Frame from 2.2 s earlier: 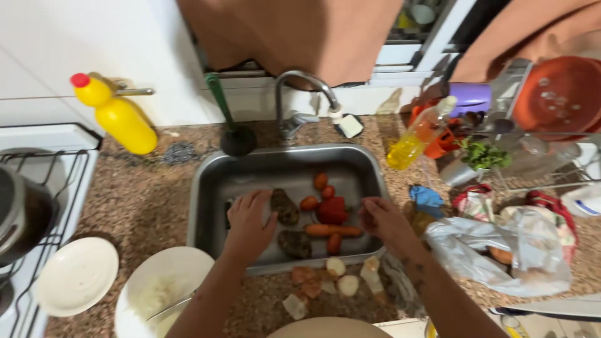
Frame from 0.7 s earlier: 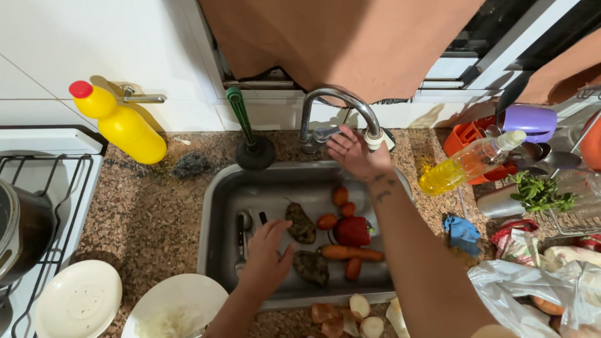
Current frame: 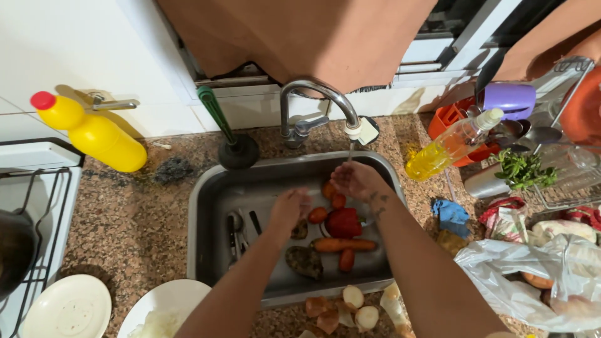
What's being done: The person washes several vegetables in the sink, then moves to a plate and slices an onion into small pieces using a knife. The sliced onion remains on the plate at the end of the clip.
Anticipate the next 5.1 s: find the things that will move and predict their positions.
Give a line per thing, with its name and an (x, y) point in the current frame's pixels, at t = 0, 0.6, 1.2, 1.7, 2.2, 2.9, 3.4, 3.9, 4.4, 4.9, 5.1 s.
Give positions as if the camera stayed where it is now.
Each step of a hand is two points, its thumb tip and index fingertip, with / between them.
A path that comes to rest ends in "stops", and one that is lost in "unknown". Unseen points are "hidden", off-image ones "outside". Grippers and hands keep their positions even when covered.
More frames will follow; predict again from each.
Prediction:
curved chrome faucet spout: (319, 87) (319, 87) (300, 105) (290, 104) (285, 109) stops
left hand: (300, 193)/(306, 193) (327, 157)/(334, 157) (334, 170)/(336, 168) (312, 180)/(320, 180) (310, 205)/(306, 208) (300, 195)/(309, 201) (284, 211)/(290, 210) (255, 217)/(260, 223) (255, 210)/(260, 211) (318, 195)/(284, 161) (309, 178)/(293, 167)
right hand: (343, 165)/(338, 169) (354, 160)/(357, 157) (327, 159)/(337, 143) (309, 176)/(318, 160) (299, 180)/(309, 167) (291, 184)/(301, 169) (297, 197)/(291, 196) (272, 214)/(270, 218) (321, 229)/(322, 228) (345, 239)/(346, 235) (346, 242)/(348, 237)

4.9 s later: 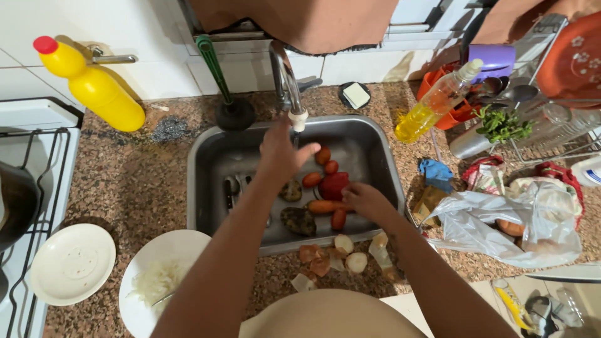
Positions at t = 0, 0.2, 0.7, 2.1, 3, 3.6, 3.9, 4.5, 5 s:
left hand: (316, 146)/(283, 115) (307, 133)/(291, 124) (302, 128)/(290, 124) (303, 132)/(296, 125) (306, 135)/(299, 131) (305, 136)/(293, 132) (310, 135)/(296, 133) (308, 130)/(299, 133) (308, 130)/(301, 135)
right hand: (340, 194)/(341, 193) (341, 197)/(343, 195) (336, 216)/(342, 221) (334, 217)/(343, 221) (334, 216)/(343, 223) stops

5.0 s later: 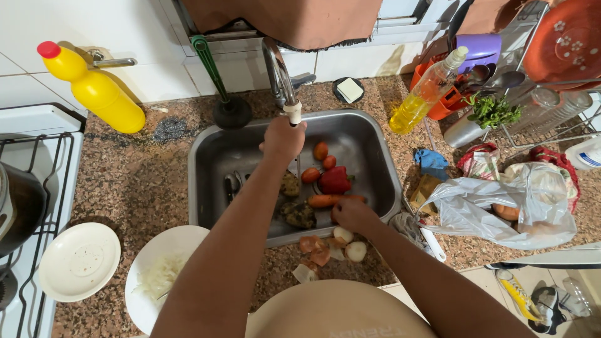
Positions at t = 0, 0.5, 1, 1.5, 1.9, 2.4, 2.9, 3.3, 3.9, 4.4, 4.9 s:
left hand: (301, 120)/(295, 126) (301, 121)/(297, 129) (302, 123)/(297, 131) (304, 128)/(301, 136) (316, 124)/(312, 125) (323, 119)/(316, 125) (328, 118)/(321, 126) (309, 131)/(303, 137) (302, 131)/(298, 133) (303, 128)/(299, 128) (299, 116)/(300, 115)
right hand: (333, 207)/(344, 215) (333, 208)/(342, 215) (333, 207)/(342, 215) (334, 208)/(345, 216) (330, 208)/(343, 215) (324, 213)/(337, 215) (321, 215)/(336, 216) (325, 213)/(336, 215) (324, 210)/(336, 213) (343, 180)/(341, 180) (295, 113)/(295, 109)

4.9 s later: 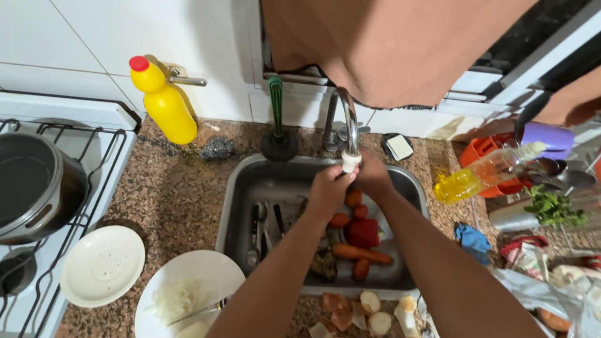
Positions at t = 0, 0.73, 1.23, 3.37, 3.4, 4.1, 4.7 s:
chrome faucet lever: (360, 131) (343, 135) (337, 148) stops
knife with striped handle: (202, 311) (202, 311) (202, 311) (202, 311) (202, 311) (202, 311) outside
left hand: (356, 172)/(354, 169) (313, 211)/(312, 202) (326, 242)/(321, 232) (343, 270)/(334, 249) (339, 270)/(331, 250) outside outside
right hand: (348, 164)/(347, 160) (345, 153)/(349, 137) (368, 243)/(363, 242) (361, 279)/(359, 254) (362, 270)/(360, 251) (335, 281)/(332, 271) (232, 332)/(220, 310)

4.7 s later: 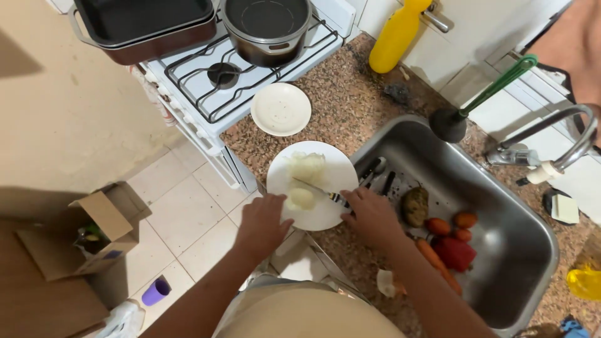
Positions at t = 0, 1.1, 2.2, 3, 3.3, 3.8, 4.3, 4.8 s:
knife with striped handle: (325, 192) (327, 216) (318, 211) (319, 212) stops
left hand: (293, 218)/(283, 200) (313, 220)/(301, 199) (312, 218)/(297, 201) stops
right hand: (342, 214)/(343, 193) (330, 229)/(340, 225) (331, 220)/(337, 207) (323, 221)/(334, 224) (321, 224)/(333, 230) (315, 225)/(326, 228) (321, 232)/(335, 227) (320, 234)/(336, 230)

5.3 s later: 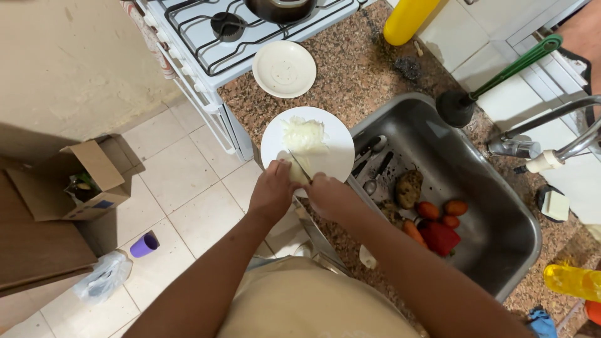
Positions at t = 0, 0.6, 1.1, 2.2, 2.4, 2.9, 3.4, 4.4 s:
knife with striped handle: (306, 176) (309, 185) (310, 183) (303, 179) (309, 188) (315, 185) (309, 180) (308, 186)
right hand: (306, 187)/(320, 196) (308, 202)/(317, 193) (310, 196)/(324, 203) (310, 200)/(317, 196) (312, 206)/(320, 199) (313, 197)/(329, 206) (309, 186)/(322, 195) (306, 195)/(319, 200)

